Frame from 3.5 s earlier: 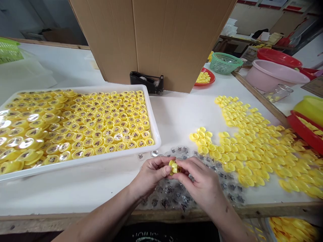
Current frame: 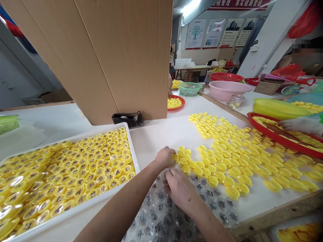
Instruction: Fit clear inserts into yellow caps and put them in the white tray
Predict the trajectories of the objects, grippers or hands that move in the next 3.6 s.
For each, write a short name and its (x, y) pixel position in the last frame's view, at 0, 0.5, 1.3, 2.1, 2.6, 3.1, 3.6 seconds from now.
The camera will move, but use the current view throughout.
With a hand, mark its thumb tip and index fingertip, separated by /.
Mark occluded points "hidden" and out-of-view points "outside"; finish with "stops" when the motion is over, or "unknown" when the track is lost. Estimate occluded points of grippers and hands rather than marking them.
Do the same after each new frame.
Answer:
yellow cap: (175, 158) (168, 180) (162, 190) (162, 192) (165, 197) stops
left hand: (176, 158)/(175, 155) (169, 186)/(170, 179) (165, 198)/(167, 189) (166, 202)/(167, 194) (170, 209)/(167, 199) (166, 204)/(167, 197) (163, 205)/(170, 198)
right hand: (171, 183)/(166, 181) (174, 185)/(172, 176) (167, 194)/(163, 182) (167, 196)/(160, 186) (170, 203)/(165, 193) (170, 199)/(162, 191) (171, 198)/(164, 194)

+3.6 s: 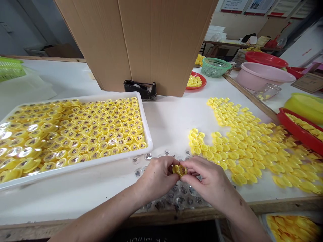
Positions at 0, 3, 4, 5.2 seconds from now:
left hand: (176, 176)/(183, 172) (49, 133)/(44, 128) (191, 153)/(192, 147) (186, 179)/(180, 166)
right hand: (186, 172)/(180, 168) (177, 171)/(176, 166) (184, 176)/(176, 175) (187, 163)/(187, 156)

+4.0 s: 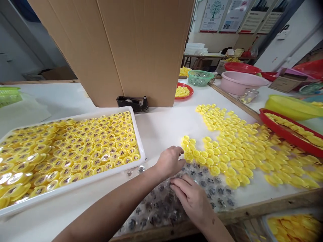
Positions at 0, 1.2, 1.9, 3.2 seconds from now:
clear printed insert: hidden (173, 168) (170, 179) hidden
left hand: (182, 161)/(184, 155) (176, 187)/(171, 174) (169, 188)/(174, 172) (166, 182)/(169, 172)
right hand: (176, 184)/(169, 184) (176, 171)/(176, 164) (172, 183)/(167, 176) (169, 180)/(163, 175)

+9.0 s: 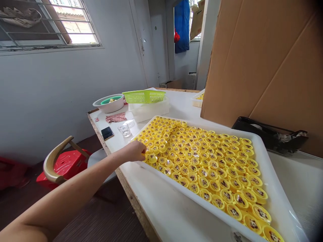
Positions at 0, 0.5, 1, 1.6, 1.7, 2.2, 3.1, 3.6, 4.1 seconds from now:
yellow cap with picture insert: (152, 159) (152, 159) (152, 159) (152, 159) (152, 159) (154, 157) (147, 147) (155, 146) (172, 160)
left hand: (143, 158)/(142, 157) (134, 140)/(135, 141) (120, 131)/(119, 131) (112, 141)/(111, 141) (113, 142)/(112, 141) (115, 142)/(114, 142) stops

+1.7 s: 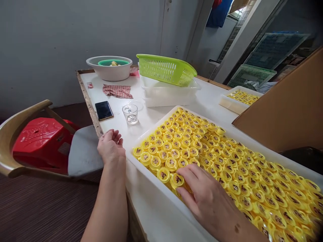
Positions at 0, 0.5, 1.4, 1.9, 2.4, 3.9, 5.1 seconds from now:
yellow cap with picture insert: (177, 180) (181, 179) (176, 164) (194, 169) (219, 199) (159, 174) (161, 176)
right hand: (186, 185)/(179, 182) (187, 182)/(180, 178) (183, 170)/(172, 161) (204, 173)/(192, 163) (221, 197)/(212, 188) (163, 166)/(164, 173) (169, 176)/(167, 183)

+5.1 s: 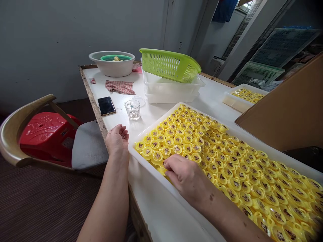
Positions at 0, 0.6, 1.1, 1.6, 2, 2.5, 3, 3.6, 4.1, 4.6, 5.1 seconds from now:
yellow cap with picture insert: (191, 173) (191, 173) (191, 173) (191, 173) (191, 173) (188, 177) (161, 170) (164, 169) (165, 169) (161, 164) (161, 165)
right hand: (171, 171)/(169, 177) (172, 169)/(166, 175) (172, 167)/(171, 175) (168, 168)/(169, 175) (241, 200)/(224, 185) (196, 183)/(188, 176) (175, 170)/(164, 171) (171, 172)/(165, 170) (175, 172)/(169, 172) (173, 169)/(165, 168) (205, 173)/(203, 169)

